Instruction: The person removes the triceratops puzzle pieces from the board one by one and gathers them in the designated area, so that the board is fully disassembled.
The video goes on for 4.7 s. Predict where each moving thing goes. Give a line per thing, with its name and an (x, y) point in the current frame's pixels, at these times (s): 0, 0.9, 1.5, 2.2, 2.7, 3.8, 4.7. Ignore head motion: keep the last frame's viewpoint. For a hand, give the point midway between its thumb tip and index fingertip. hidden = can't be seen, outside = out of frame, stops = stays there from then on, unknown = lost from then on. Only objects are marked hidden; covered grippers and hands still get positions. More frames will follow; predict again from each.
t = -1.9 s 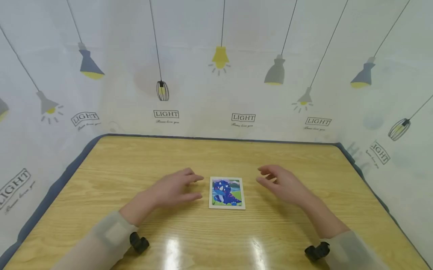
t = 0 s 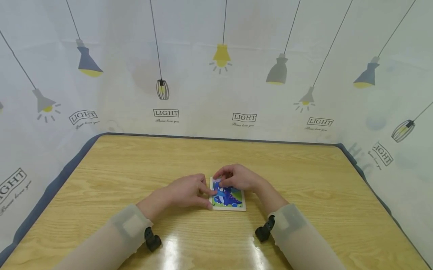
blue and lilac corner puzzle piece: (217, 184) (216, 182) (231, 173) (268, 170) (268, 169) (264, 167) (264, 167)
right hand: (217, 179) (217, 179) (230, 168) (263, 167) (264, 166) (261, 160) (224, 181)

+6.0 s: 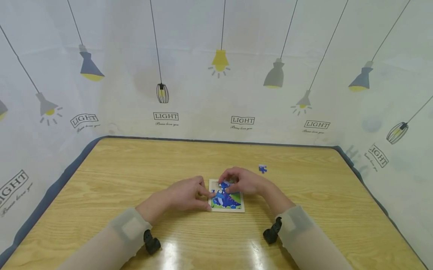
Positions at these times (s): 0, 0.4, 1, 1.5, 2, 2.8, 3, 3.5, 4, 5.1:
blue and white edge puzzle piece: (225, 185) (225, 185) (230, 180) (258, 170) (276, 166) (277, 169) stops
right hand: (222, 184) (223, 183) (230, 175) (259, 166) (276, 163) (277, 166) (278, 166) (277, 166) (279, 164) (231, 187)

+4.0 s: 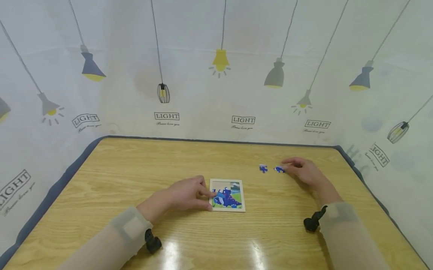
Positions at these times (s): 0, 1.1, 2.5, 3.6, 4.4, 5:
teal and white corner puzzle piece: (235, 186) (235, 186) (236, 185) (265, 168) (298, 170) (298, 169)
right hand: (279, 163) (232, 186) (234, 182) (264, 165) (294, 165) (293, 166)

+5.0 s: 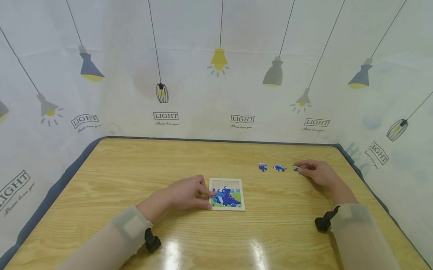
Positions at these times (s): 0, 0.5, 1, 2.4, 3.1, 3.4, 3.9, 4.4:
left hand: (215, 197) (215, 197) (215, 197) (215, 197) (218, 187) stops
right hand: (293, 165) (294, 164) (293, 162) (221, 185) stops

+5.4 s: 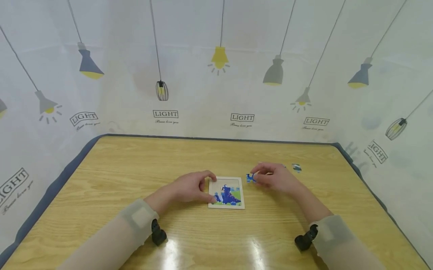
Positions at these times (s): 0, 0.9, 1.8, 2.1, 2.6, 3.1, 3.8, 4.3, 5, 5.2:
light blue edge puzzle piece: (251, 178) (266, 178) stops
right hand: (252, 173) (266, 176) (264, 177) (262, 175) (233, 186) (227, 188) (227, 188) (228, 187) (226, 184) (225, 183)

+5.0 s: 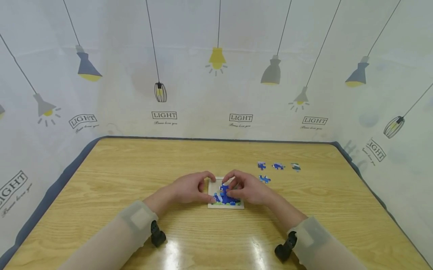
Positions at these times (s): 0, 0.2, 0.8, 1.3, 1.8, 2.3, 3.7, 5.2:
dark blue puzzle piece: (225, 191) (224, 189) (260, 180) (283, 180) (282, 180) (282, 179) (282, 179) hidden
green and turquoise edge puzzle piece: (235, 192) (235, 192) (235, 192) (235, 192) (235, 192) (235, 192) (235, 192) (259, 178)
right hand: (225, 185) (225, 183) (258, 174) (280, 176) (278, 176) (279, 173) (233, 190) (256, 176)

